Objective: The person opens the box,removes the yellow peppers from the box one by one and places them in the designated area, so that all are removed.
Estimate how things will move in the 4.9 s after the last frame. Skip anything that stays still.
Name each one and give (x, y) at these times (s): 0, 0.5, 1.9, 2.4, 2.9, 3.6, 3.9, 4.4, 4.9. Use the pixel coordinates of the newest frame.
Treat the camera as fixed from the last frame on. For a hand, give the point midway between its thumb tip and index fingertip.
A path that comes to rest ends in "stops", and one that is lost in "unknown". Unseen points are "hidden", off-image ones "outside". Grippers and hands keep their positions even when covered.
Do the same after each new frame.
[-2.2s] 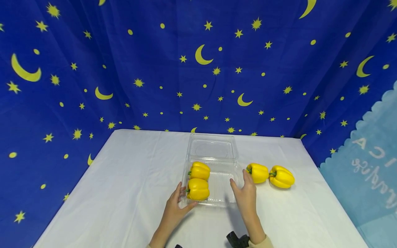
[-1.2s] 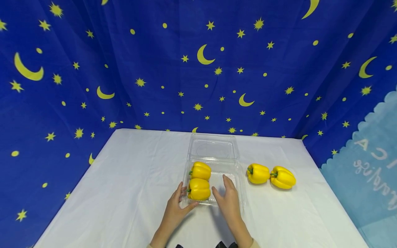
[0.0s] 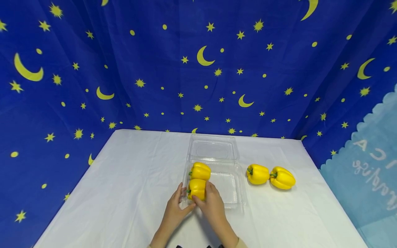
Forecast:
yellow bell pepper: (198, 189) (198, 189) (199, 182) (204, 179) (212, 178) (223, 176) (227, 176) (233, 176) (239, 176)
right hand: (198, 189) (195, 189) (196, 180) (201, 178) (210, 176) (222, 173) (226, 173) (232, 173) (239, 173)

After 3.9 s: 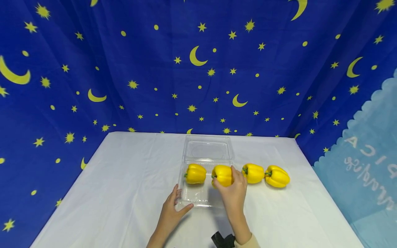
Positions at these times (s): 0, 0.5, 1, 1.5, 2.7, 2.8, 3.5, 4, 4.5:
yellow bell pepper: (222, 176) (228, 176) (234, 176) (240, 176) (254, 181) (255, 182) (257, 186) (256, 188) (255, 190)
right hand: (221, 173) (227, 173) (233, 173) (240, 174) (255, 179) (256, 180) (257, 183) (257, 186) (256, 187)

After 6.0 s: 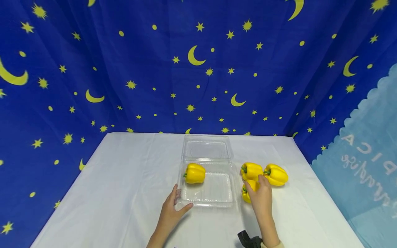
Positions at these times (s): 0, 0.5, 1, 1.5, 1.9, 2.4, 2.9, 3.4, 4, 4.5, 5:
right hand: (251, 179) (234, 173) (217, 169) (209, 168) (205, 167) (199, 168) (193, 171) (192, 171) (192, 172) (196, 170) (201, 169)

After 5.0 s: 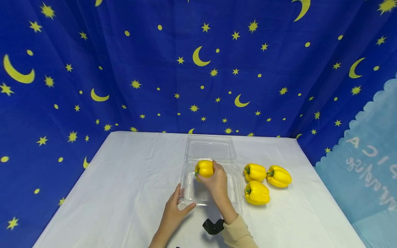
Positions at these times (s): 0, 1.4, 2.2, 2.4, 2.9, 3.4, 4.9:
yellow bell pepper: (205, 169) (221, 172) (233, 172) (235, 172) (243, 172) (257, 173) (281, 181)
right hand: (204, 169) (221, 170) (234, 170) (236, 170) (245, 171) (256, 172) (283, 180)

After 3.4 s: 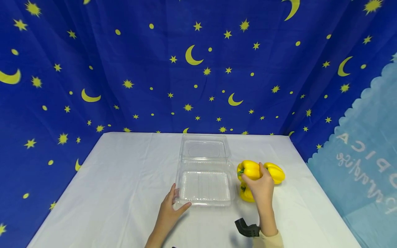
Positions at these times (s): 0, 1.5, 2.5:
yellow bell pepper: (251, 171) (275, 178) (278, 187)
right hand: (250, 170) (276, 177) (281, 186)

